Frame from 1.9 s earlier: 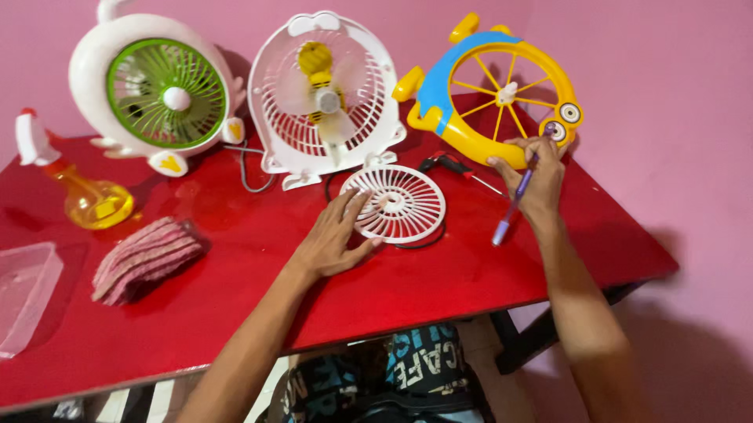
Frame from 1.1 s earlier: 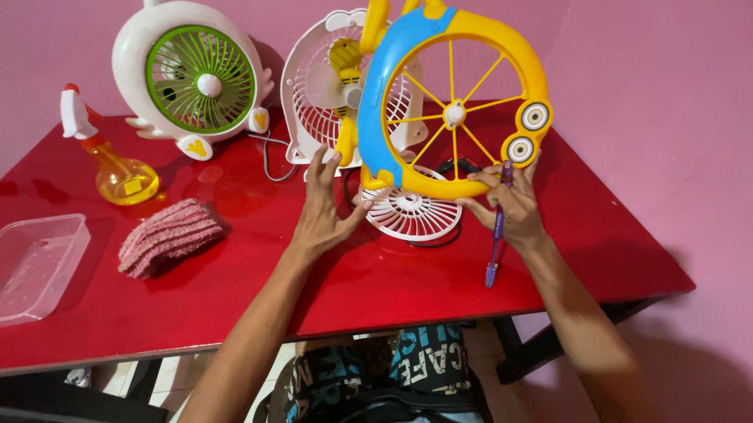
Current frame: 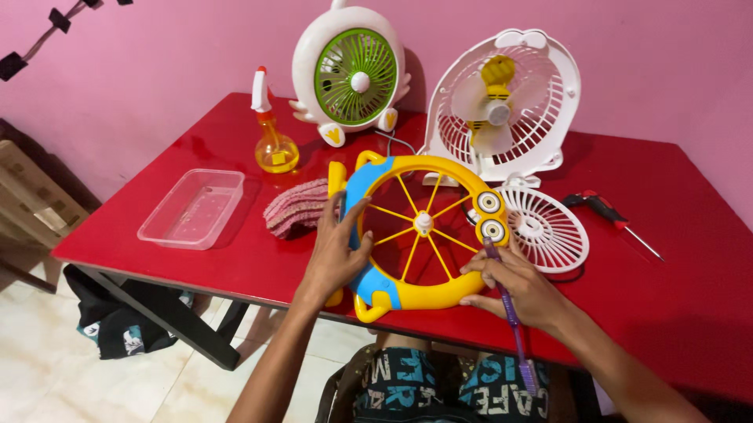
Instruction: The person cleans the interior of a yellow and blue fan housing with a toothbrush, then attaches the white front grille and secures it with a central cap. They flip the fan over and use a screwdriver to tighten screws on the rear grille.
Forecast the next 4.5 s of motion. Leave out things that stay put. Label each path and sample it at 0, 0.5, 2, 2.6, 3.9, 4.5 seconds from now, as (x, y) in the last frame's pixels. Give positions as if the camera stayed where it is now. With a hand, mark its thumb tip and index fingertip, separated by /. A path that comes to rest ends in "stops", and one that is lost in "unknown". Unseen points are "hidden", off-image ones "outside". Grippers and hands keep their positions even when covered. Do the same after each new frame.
yellow and blue fan housing: (422, 223) (417, 215) (406, 205) (406, 210) stops
purple toothbrush: (511, 315) (504, 290) (487, 178) (503, 158) (499, 183) (501, 188)
left hand: (370, 237)/(367, 198) (370, 231)/(360, 193) (405, 184)/(407, 157) (390, 183)/(401, 165) (396, 190)/(392, 161) (393, 186)/(386, 156)
right hand: (466, 303)/(486, 284) (462, 287)/(485, 265) (493, 176)/(487, 153) (499, 155)/(507, 143) (501, 179)/(516, 179) (505, 184)/(504, 185)

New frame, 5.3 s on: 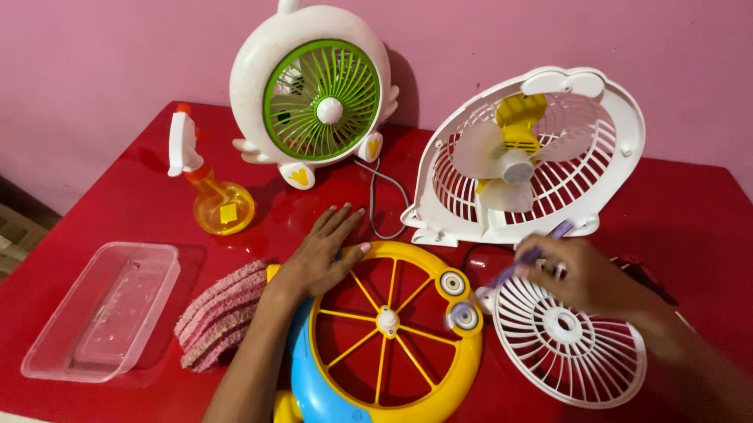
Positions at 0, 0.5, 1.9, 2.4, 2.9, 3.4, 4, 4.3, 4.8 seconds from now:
purple toothbrush: (511, 270) (508, 290) (389, 256) (390, 298) (383, 283) (389, 328) (393, 335) (393, 337) (384, 281)
left hand: (368, 249)/(360, 208) (367, 248)/(359, 212) (330, 228)/(307, 191) (330, 228)/(312, 192) (332, 231)/(313, 193) stops
right hand: (519, 275)/(517, 272) (511, 288)/(505, 278) (404, 264)/(395, 250) (414, 278)/(399, 270) (403, 286)/(389, 275) (397, 306)/(382, 310) (400, 312)/(387, 317) (399, 314)/(388, 322) (403, 283)/(389, 270)

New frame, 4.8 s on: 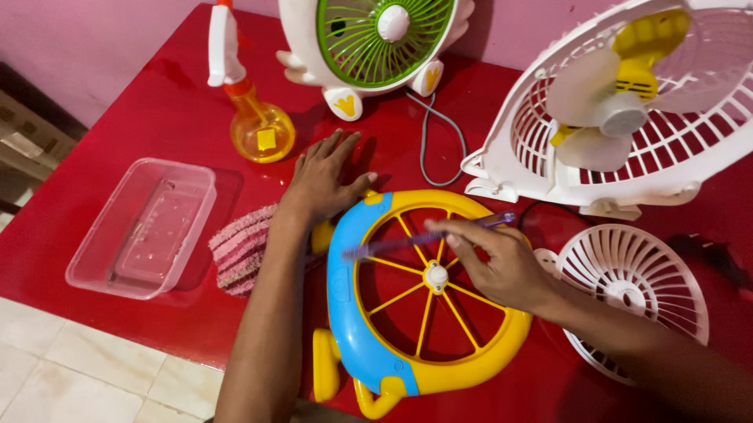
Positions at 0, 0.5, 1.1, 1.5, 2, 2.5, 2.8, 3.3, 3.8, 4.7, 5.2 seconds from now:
purple toothbrush: (429, 236) (465, 197) (525, 171) (530, 183) (528, 185) (519, 187) (511, 188) (523, 179) (497, 188) (494, 191) (509, 173)
left hand: (372, 180)/(353, 131) (370, 178)/(353, 132) (398, 196)/(389, 163) stops
right hand: (452, 241)/(436, 225) (484, 201)/(470, 186) (533, 175)/(518, 162) (539, 191)/(521, 183) (541, 199)/(523, 189) (525, 199)/(511, 193) (517, 202)/(502, 196) (525, 187)/(509, 177) (487, 201)/(485, 192) (487, 201)/(484, 192) (495, 192)/(497, 169)

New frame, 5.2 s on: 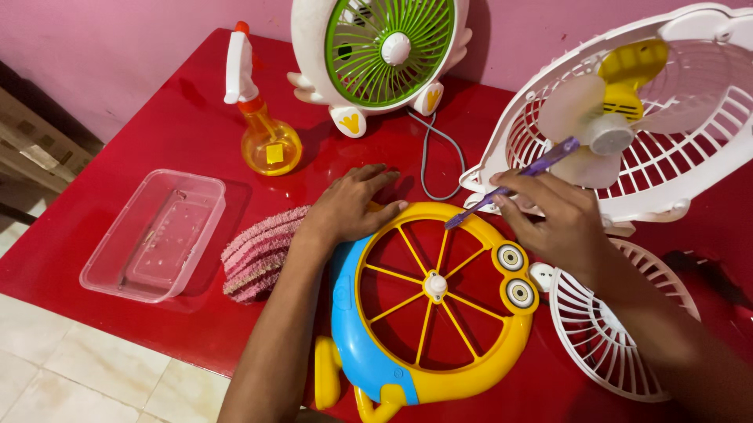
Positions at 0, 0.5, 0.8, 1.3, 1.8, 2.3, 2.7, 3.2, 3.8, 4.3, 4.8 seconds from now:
purple toothbrush: (511, 184) (489, 202) (485, 209) (466, 205) (466, 215) (462, 219) (448, 228) (464, 225) (451, 247) (476, 229) (461, 250)
right hand: (498, 202)/(499, 181) (486, 214)/(487, 195) (485, 223)/(483, 204) (477, 218)/(465, 192) (472, 222)/(463, 203) (471, 225)/(458, 202) (459, 237)/(449, 213) (475, 227)/(462, 216) (459, 250)/(448, 236) (483, 231)/(471, 221) (469, 251)/(455, 242)

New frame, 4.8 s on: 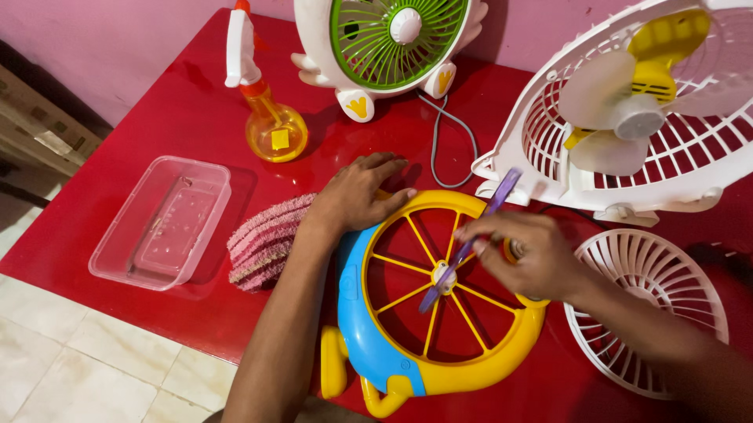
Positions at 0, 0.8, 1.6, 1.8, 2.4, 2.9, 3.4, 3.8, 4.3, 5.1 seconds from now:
yellow and blue fan housing: (442, 278) (445, 280) (447, 278) (447, 278) (449, 278) (449, 279) (467, 285) (489, 299) (495, 307) (480, 296)
purple toothbrush: (469, 241) (486, 238) (496, 219) (504, 227) (509, 202) (562, 182) (668, 206) (752, 263) (684, 259) (631, 291)
left hand: (412, 194)/(403, 163) (411, 196)/(404, 163) (411, 195)/(401, 162) (412, 195)/(402, 162) (413, 195)/(403, 162) (417, 197)/(409, 159) (475, 249)/(483, 197) (503, 276)/(511, 222) (585, 340)/(611, 260) (527, 284)/(542, 215)
right hand: (478, 242)/(463, 232) (494, 239)/(479, 234) (504, 222)/(493, 219) (508, 222)/(497, 225) (510, 203)/(503, 200) (555, 203)/(546, 172) (687, 235)/(701, 220) (746, 267)/outside (715, 285)/(714, 275) (654, 322)/(654, 304)

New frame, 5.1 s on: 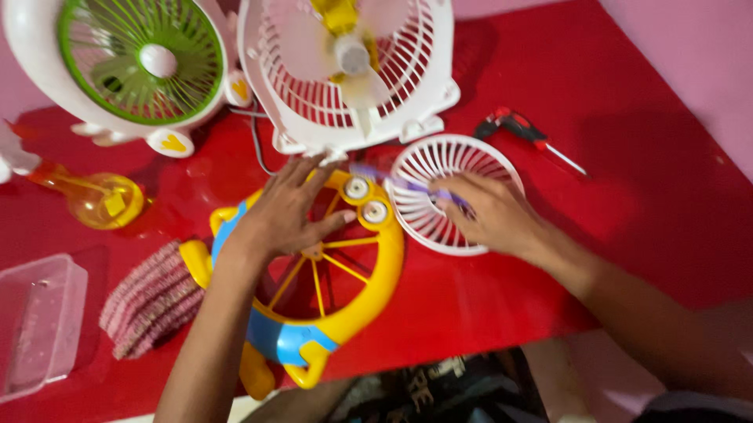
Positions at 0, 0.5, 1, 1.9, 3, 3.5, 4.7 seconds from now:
purple toothbrush: (412, 186) (404, 201) (426, 200) (420, 208) (443, 233) (441, 229) (570, 101)
left hand: (351, 220)/(338, 159) (332, 211)/(326, 167) (331, 211)/(327, 169) (331, 211)/(328, 170) (330, 211)/(327, 169) (329, 212)/(327, 169) (313, 210)/(315, 172)
right hand: (438, 201)/(431, 187) (431, 215)/(424, 202) (448, 212)/(444, 197) (446, 220)/(437, 209) (472, 240)/(459, 227) (466, 235)/(454, 226) (585, 118)/(592, 112)

